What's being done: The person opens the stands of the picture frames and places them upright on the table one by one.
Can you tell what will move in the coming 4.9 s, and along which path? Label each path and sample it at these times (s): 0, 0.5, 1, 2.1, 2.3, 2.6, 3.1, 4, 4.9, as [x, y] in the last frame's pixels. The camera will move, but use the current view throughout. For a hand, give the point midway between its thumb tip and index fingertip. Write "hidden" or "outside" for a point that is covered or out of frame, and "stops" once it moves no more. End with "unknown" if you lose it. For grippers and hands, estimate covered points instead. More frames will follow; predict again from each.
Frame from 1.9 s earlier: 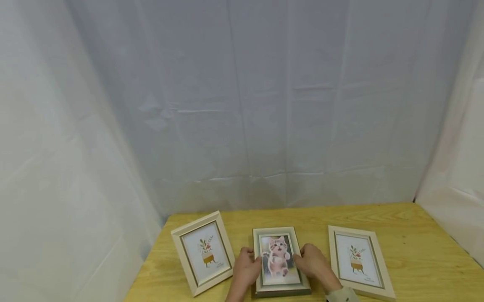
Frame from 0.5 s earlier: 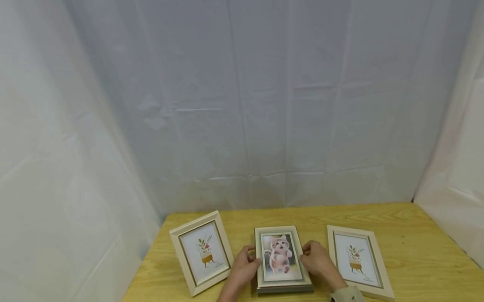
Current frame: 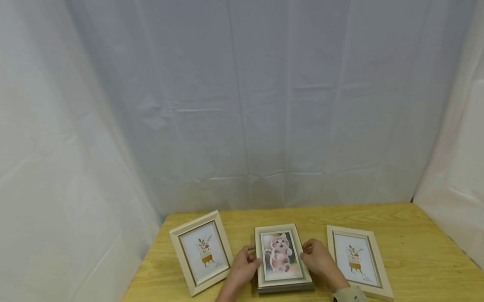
gold picture frame with kitten photo: [280, 255] [280, 254] [282, 252] [283, 250] [283, 249] [282, 248] [282, 247] [279, 242] [277, 238]
right hand: [293, 248] [293, 245] [293, 242] [295, 240] [295, 240] [295, 239] [294, 236] [290, 222] [258, 223]

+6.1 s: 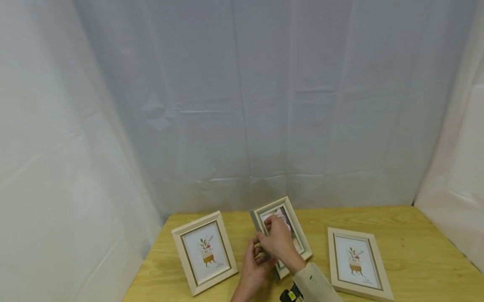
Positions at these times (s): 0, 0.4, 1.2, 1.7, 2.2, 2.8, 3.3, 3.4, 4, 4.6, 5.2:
left hand: [263, 244] [264, 243] [267, 241] [268, 245] [265, 248] [270, 245] [272, 249] stops
right hand: [255, 226] [254, 226] [257, 226] [258, 228] [260, 230] [263, 233] [266, 234] [266, 234] [268, 236] [271, 237] [272, 237]

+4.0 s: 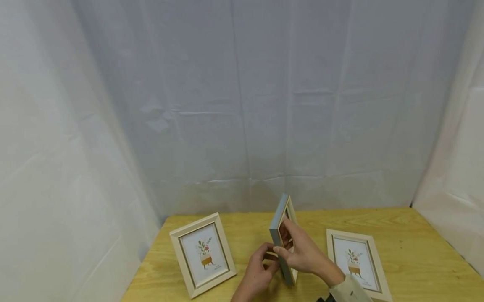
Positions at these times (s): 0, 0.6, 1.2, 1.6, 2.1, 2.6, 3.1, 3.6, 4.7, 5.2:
left hand: [274, 250] [272, 250] [270, 251] [269, 250] [268, 249] [268, 249] [267, 251] [267, 252] [263, 254] [261, 250]

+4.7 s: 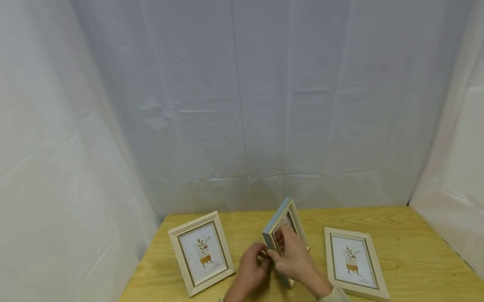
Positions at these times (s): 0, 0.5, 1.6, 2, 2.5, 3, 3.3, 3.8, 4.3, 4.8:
left hand: [262, 252] [260, 248] [253, 253] [250, 254] [250, 256] [251, 256] [254, 255] [256, 254] [258, 245] [259, 244]
right hand: [264, 242] [263, 240] [261, 238] [259, 236] [258, 235] [257, 234] [257, 233] [255, 232] [279, 217] [298, 215]

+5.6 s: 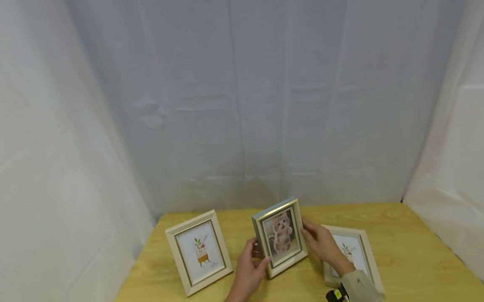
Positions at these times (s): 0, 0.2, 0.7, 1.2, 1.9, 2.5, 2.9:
left hand: [260, 243] [260, 244] [260, 244] [258, 241] [254, 238] stops

